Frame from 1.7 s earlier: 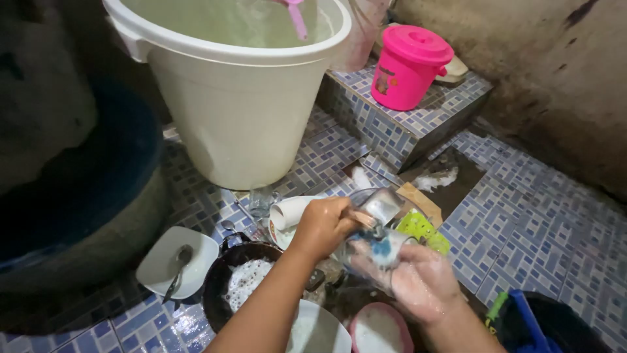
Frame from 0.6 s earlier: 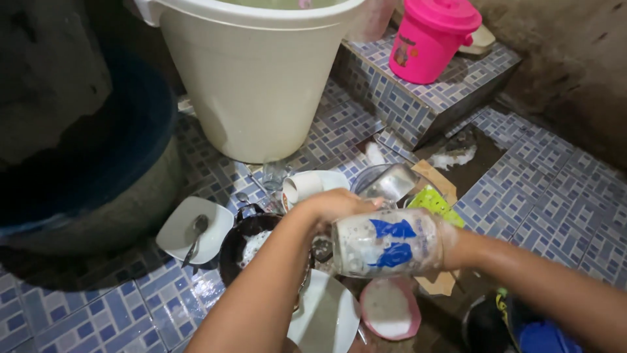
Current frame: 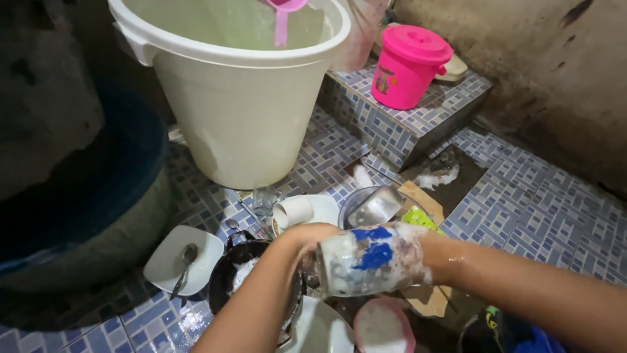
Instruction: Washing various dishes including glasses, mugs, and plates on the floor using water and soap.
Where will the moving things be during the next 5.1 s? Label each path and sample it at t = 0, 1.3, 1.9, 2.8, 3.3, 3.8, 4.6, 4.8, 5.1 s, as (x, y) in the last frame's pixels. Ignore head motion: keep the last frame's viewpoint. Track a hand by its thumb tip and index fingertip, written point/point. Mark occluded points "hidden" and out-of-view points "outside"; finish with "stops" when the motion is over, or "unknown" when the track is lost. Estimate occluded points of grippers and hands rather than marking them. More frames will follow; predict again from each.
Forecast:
clear glass mug with blue print: (372, 260) (344, 253) (330, 186) (353, 186) (338, 156) (340, 165) (346, 171) (353, 164) (334, 164)
blue scrubbing sponge: hidden hidden (367, 149) (401, 147) (379, 129) (353, 136) (355, 238) (382, 185) (354, 227)
left hand: (351, 241)/(348, 255) (357, 209)/(339, 223) (326, 166)/(307, 184) (336, 184)/(355, 172) (284, 154)/(300, 153) (343, 168)/(331, 145) (292, 156)/(308, 161) (343, 160)/(320, 149) (353, 173)/(342, 149)
right hand: (375, 286)/(359, 280) (358, 250)/(340, 226) (362, 162)/(358, 158) (417, 124)/(418, 134) (383, 165)/(370, 134) (348, 152)/(364, 119) (370, 169)/(348, 166) (368, 169)/(357, 159) (370, 167)/(364, 150)

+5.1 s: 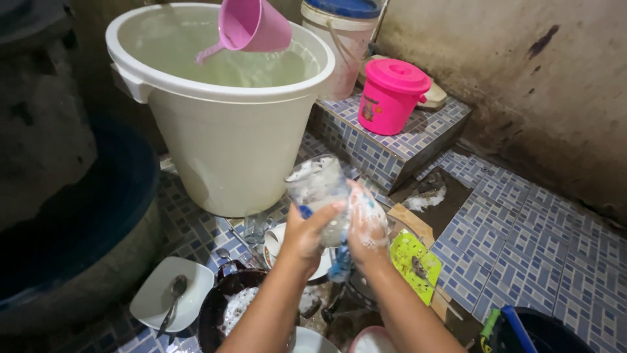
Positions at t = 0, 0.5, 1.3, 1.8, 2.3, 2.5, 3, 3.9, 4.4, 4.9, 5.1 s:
clear glass mug with blue print: (321, 196) (332, 225) (309, 197) (308, 205) (160, 278) outside outside outside outside hidden hidden
blue scrubbing sponge: (343, 257) (379, 196) (331, 238) (359, 202) (233, 318) outside outside hidden hidden outside (251, 292)
left hand: (338, 206)/(328, 181) (315, 223)/(350, 215) (299, 198)/(327, 195) (320, 214)/(306, 185) (190, 301)/(115, 267) outside outside outside outside outside/(12, 347) (257, 320)/(246, 271)
right hand: (356, 198)/(350, 182) (373, 187)/(357, 189) (337, 210)/(339, 194) (378, 174)/(371, 175) (180, 263)/(196, 270) outside/(110, 347) outside outside outside (3, 344)/(15, 318) (268, 289)/(264, 248)

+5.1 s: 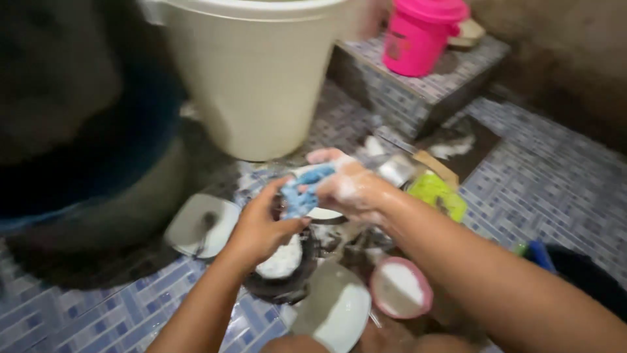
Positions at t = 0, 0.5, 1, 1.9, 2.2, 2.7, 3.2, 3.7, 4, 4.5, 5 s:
blue scrubbing sponge: (306, 189) (413, 260) (404, 270) stops
white ceramic mug: (308, 173) (308, 173) (308, 173) (308, 173) (308, 173) (308, 173) (312, 168) (339, 171) (343, 184) (364, 202) (357, 147)
left hand: (307, 224)/(292, 182) (405, 268)/(406, 258) (402, 284)/(391, 267) (401, 258)/(406, 253) (375, 206)/(379, 192) (300, 182)/(303, 181) (317, 185)/(309, 183) (329, 184)/(335, 177) (328, 190)/(338, 183) (340, 195)/(340, 174) (338, 134)/(344, 145)
right hand: (318, 195)/(310, 160) (418, 258)/(416, 251) (403, 289)/(400, 282) (401, 282)/(406, 264) (384, 208)/(382, 199) (322, 172)/(322, 154) (319, 172)/(328, 164) (339, 172)/(347, 165) (356, 181)/(357, 172) (385, 180)/(359, 187) (373, 128)/(348, 154)

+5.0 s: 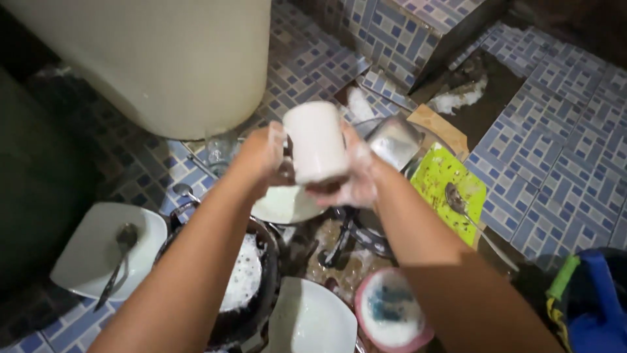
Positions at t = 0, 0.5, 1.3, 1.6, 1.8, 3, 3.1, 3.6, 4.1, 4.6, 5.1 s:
blue scrubbing sponge: (392, 304) (392, 304) (395, 302) (397, 301) (406, 293) (361, 280) (350, 281) (360, 275) (371, 270) (381, 264) (363, 229)
white ceramic mug: (316, 143) (361, 246) (362, 303) (353, 298) (355, 297) (360, 297) (348, 276) (347, 302) (331, 299) (318, 271) (339, 277)
left hand: (282, 127)/(295, 141) (352, 273)/(353, 254) (349, 320)/(353, 309) (337, 316)/(340, 304) (336, 312)/(340, 302) (339, 306)/(333, 312) (327, 286)/(338, 286) (347, 298)/(348, 285) (349, 284)/(350, 265) (326, 252)/(319, 255) (340, 260)/(332, 267)
right hand: (338, 115)/(300, 158) (400, 244)/(356, 227) (396, 301)/(395, 292) (414, 306)/(412, 288) (423, 317)/(431, 298) (370, 279)/(366, 266) (365, 297)/(355, 281) (358, 294)/(345, 282) (354, 285)/(336, 278) (392, 249)/(369, 243) (366, 253)/(366, 243)

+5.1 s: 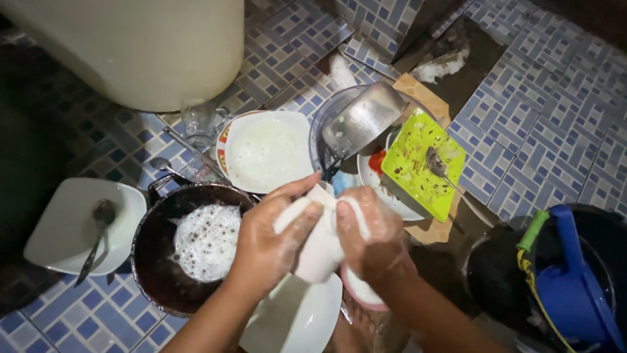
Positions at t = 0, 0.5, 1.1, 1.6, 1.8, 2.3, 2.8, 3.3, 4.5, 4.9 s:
blue scrubbing sponge: (340, 184) (377, 183) (366, 184) (304, 254) (387, 180) (395, 207) (375, 273) stops
white ceramic mug: (318, 233) (324, 238) (316, 212) (316, 198) (326, 193) (325, 201) (331, 214) (441, 187) (479, 234) (474, 232)
blue plastic water dipper: (574, 296) (574, 296) (574, 296) (574, 296) (574, 296) (574, 296) (574, 296) (574, 296) outside outside
left hand: (319, 213)/(311, 221) (294, 209)/(328, 199) (253, 181)/(298, 163) (293, 187)/(297, 181) (293, 187)/(298, 178) (277, 196)/(317, 185) (291, 205)/(317, 197) (412, 158)/(422, 166) (454, 211)/(473, 220) (448, 213)/(463, 217)
right hand: (343, 205)/(344, 196) (411, 178)/(413, 179) (337, 188)/(347, 139) (347, 171)/(316, 182) (385, 164)/(359, 161) (409, 203)/(416, 173) (388, 240)/(379, 235) (536, 218)/(528, 205) (541, 242)/(547, 243) (530, 240)/(533, 243)

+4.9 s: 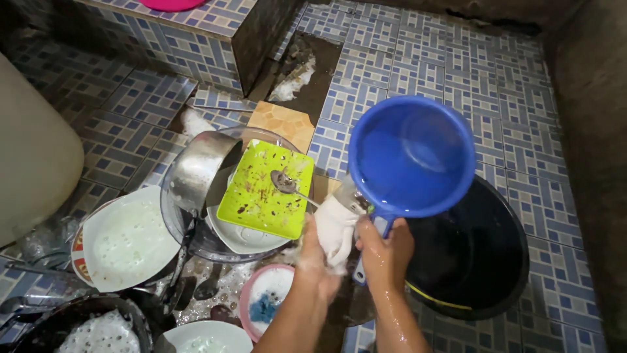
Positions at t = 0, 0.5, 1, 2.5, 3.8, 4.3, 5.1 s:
blue scrubbing sponge: (264, 308) (264, 308) (264, 308) hidden outside hidden outside
white ceramic mug: (339, 224) (325, 236) (207, 188) (2, 316) outside hidden outside
blue plastic water dipper: (411, 160) (437, 219) (393, 241) (393, 241) hidden hidden hidden
left hand: (306, 217)/(328, 212) (290, 225)/(313, 222) (158, 181)/(206, 177) outside/(41, 261) outside unknown
right hand: (363, 219)/(369, 220) (413, 212)/(405, 214) (284, 324)/(282, 301) outside outside unknown

